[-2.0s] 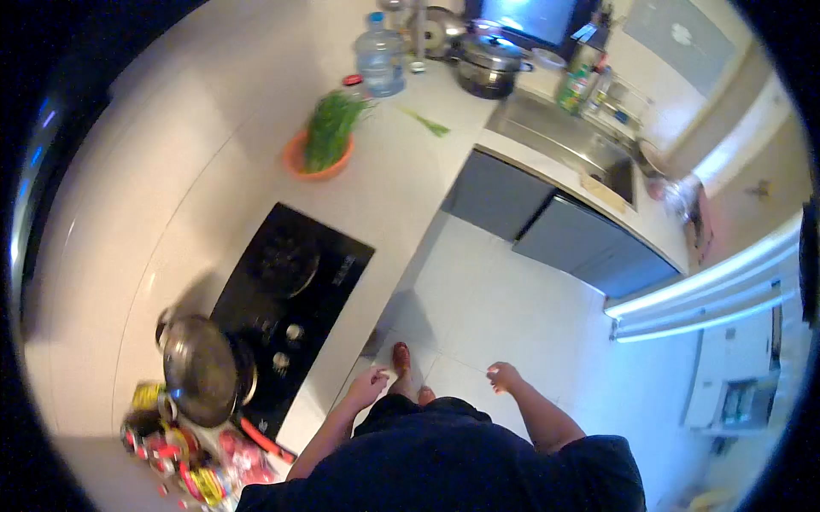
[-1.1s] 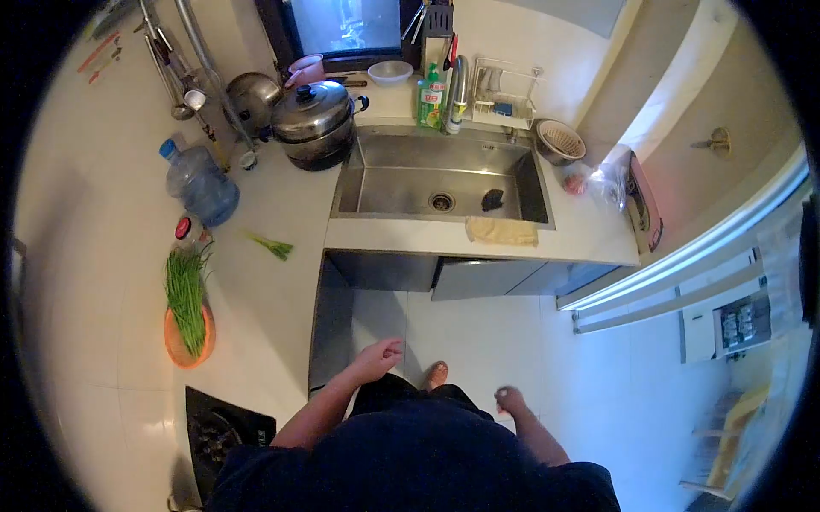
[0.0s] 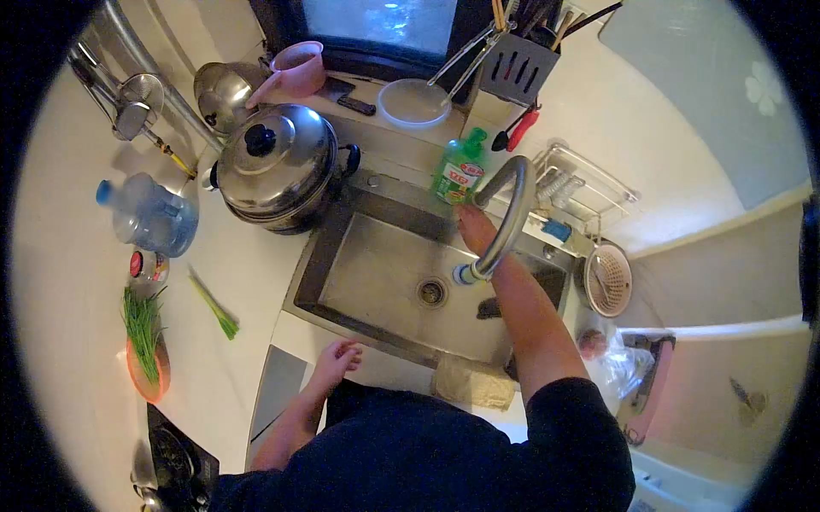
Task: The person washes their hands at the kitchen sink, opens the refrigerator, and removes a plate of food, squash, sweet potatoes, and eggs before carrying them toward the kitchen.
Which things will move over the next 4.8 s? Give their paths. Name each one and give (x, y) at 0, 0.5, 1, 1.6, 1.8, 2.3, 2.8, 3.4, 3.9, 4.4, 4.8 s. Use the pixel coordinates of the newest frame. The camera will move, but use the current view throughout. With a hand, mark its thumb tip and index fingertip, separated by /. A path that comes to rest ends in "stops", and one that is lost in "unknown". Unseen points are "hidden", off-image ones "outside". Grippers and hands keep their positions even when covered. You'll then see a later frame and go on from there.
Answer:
left hand: (355, 352)/(356, 342) (427, 288)/(435, 290) (435, 260)/(457, 263) (430, 248)/(452, 249) (443, 270)/(454, 283) (450, 256)/(451, 269) (429, 254)/(447, 257) (420, 245)/(440, 249) (447, 264)/(452, 274) (451, 262)/(455, 277) (446, 268)/(445, 279)
right hand: (459, 218)/(457, 211) (469, 235)/(468, 228) (437, 260)/(434, 262) (444, 240)/(439, 241) (419, 261)/(417, 263) (435, 279)/(430, 282) (431, 241)/(432, 246) (418, 267)/(420, 256) (444, 280)/(444, 270) (463, 230)/(464, 222) (470, 226)/(473, 223)

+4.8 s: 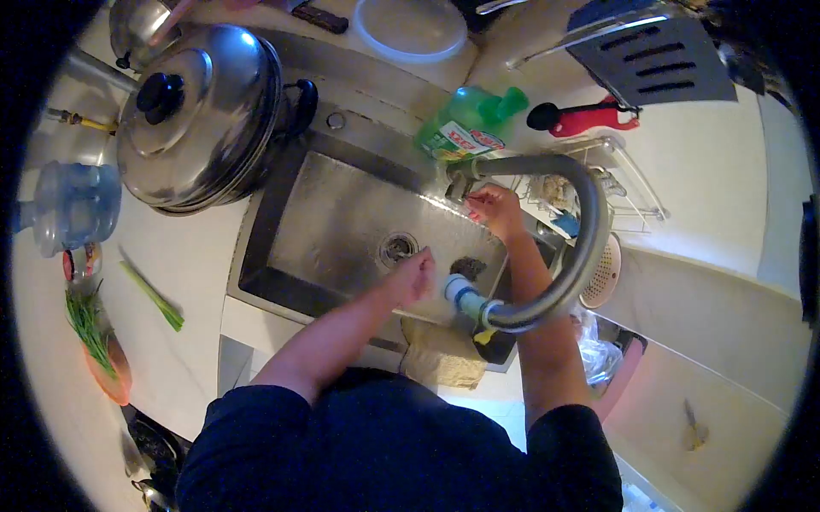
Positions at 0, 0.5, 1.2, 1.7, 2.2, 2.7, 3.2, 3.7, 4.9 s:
left hand: (427, 250)/(425, 266) (359, 301)/(353, 280) (352, 327)/(348, 302) (437, 442)/(435, 437) (432, 403)/(433, 398) (534, 483)/(534, 480) (526, 476)/(523, 475) (560, 507)/(559, 505) outside
right hand: (465, 206)/(469, 200) (414, 345)/(429, 315) (398, 404)/(407, 387) (417, 491)/(420, 485) outside/(383, 511) outside outside outside outside

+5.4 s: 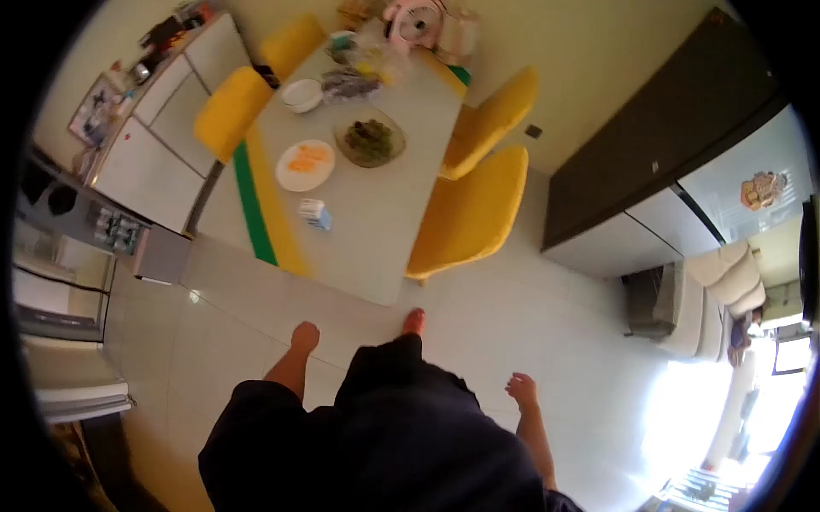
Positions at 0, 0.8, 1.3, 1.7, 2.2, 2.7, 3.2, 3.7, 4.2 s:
upper refrigerator door: (752, 183) (751, 166) (757, 148) (770, 183) (761, 230) (762, 206) stops
left hand: (311, 329)/(310, 332) (457, 321)/(449, 326) (505, 231)/(501, 231) (584, 169)/(579, 171) (677, 172)/(679, 173) stops
right hand: (510, 379)/(511, 375) (691, 171)/(690, 162) (687, 184)/(689, 185) (713, 277)/(712, 278) (710, 340)/(705, 338) (694, 334)/(690, 337) (698, 192)/(699, 190) (711, 127)/(716, 124) (710, 120)/(716, 118)

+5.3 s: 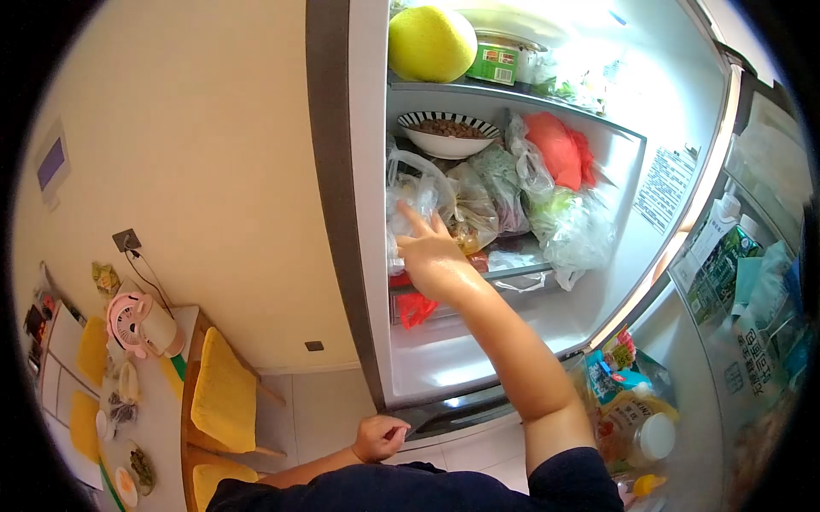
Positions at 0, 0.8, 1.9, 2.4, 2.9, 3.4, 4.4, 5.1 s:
clear plastic bag of dark green vegetables: (528, 160) (528, 160) (528, 160) (528, 160) (528, 160) (529, 165) (589, 150) (587, 150)
left hand: (404, 428)/(405, 427) (405, 429)/(406, 427) (449, 417)/(457, 411) (468, 404)/(474, 399) (463, 408)/(471, 403) stops
right hand: (421, 265)/(396, 251) (452, 286)/(460, 261) (518, 216)/(526, 216) (528, 224)/(531, 229) (522, 227)/(527, 216) (518, 206)/(521, 206) (610, 170)/(608, 159) (600, 184)/(605, 171)

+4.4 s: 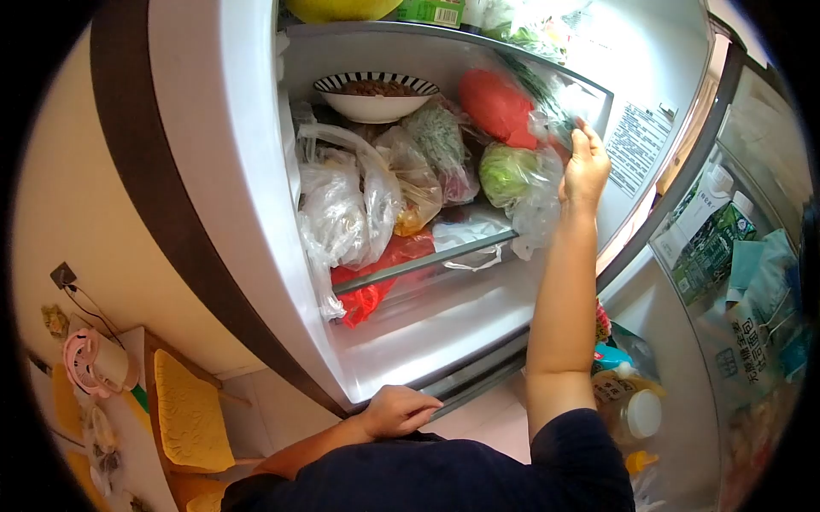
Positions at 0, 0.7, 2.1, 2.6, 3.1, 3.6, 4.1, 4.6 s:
right hand: (575, 128)/(572, 115) (561, 144)/(567, 129) (453, 122)/(455, 130) (471, 127)/(469, 128) (482, 133)/(481, 134) outside outside outside

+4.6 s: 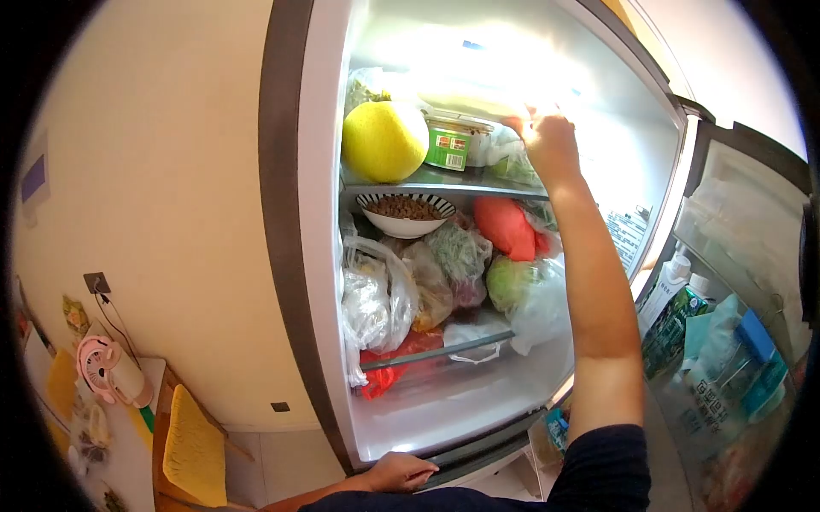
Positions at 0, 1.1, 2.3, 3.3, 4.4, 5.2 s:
white plate of cooked cabbage: (471, 96) (493, 109) (488, 112) (496, 116) (508, 399) outside
left hand: (428, 476)/(435, 470) (427, 477)/(434, 470) (424, 478)/(433, 470) (423, 480)/(432, 472) (382, 430)/(446, 414) outside
right hand: (504, 119)/(521, 102) (523, 140)/(542, 141) (526, 151)/(538, 150) (534, 156)/(544, 155) (547, 461)/(560, 461) outside

